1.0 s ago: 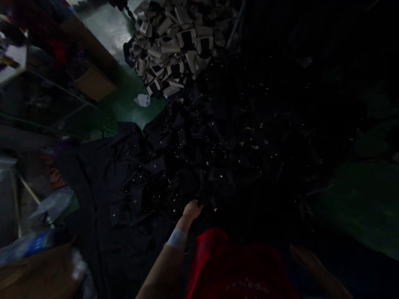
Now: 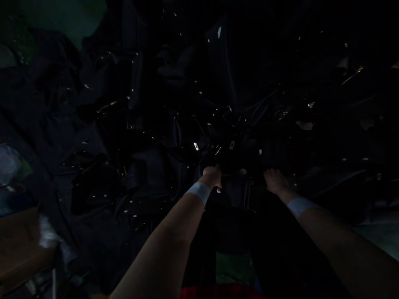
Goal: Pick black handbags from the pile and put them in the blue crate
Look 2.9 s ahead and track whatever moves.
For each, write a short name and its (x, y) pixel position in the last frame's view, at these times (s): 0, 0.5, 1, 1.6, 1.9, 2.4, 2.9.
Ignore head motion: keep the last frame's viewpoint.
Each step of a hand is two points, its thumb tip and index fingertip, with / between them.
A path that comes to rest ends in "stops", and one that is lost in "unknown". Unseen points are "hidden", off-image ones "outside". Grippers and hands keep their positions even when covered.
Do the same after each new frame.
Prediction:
bunch of black handbags: (240, 173) (242, 159) (243, 163) (237, 165) (236, 165) (238, 175) (254, 236)
left hand: (221, 190)/(217, 169) (220, 162)/(216, 151) (218, 159)/(219, 152) unknown
right hand: (269, 183)/(265, 177) (274, 160)/(274, 149) (271, 175)/(271, 168) (271, 173)/(272, 164) (268, 176)/(270, 167) (270, 176)/(270, 172) (305, 226)/(297, 220)

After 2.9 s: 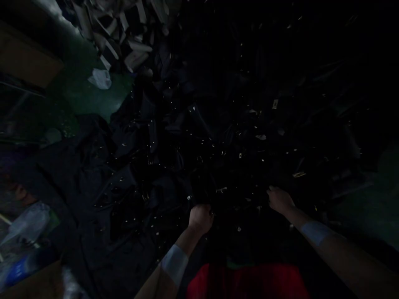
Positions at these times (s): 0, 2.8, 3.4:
left hand: (211, 213)/(209, 214) (173, 211)/(179, 211) (188, 200)/(192, 200)
right hand: (272, 199)/(269, 198) (191, 178)/(198, 170) (208, 182)/(214, 180)

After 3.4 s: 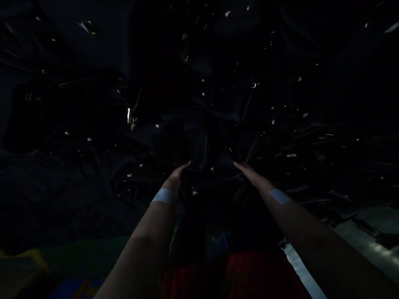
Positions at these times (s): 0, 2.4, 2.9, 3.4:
bunch of black handbags: (206, 145) hidden hidden outside
black handbag: hidden (204, 190) (202, 201) (306, 278)
right hand: (235, 161)/(237, 161) (222, 181)/(222, 169) (218, 197)/(220, 191) outside

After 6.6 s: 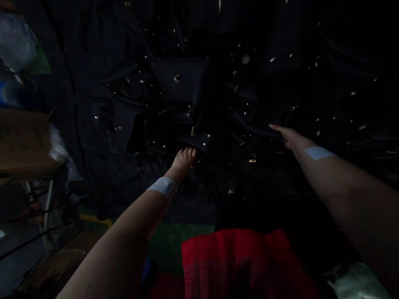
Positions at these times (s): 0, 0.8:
bunch of black handbags: (246, 149) (236, 181)
left hand: (189, 163)/(194, 149) (183, 175)/(185, 173)
right hand: (269, 126)/(272, 128) (277, 197)/(275, 193)

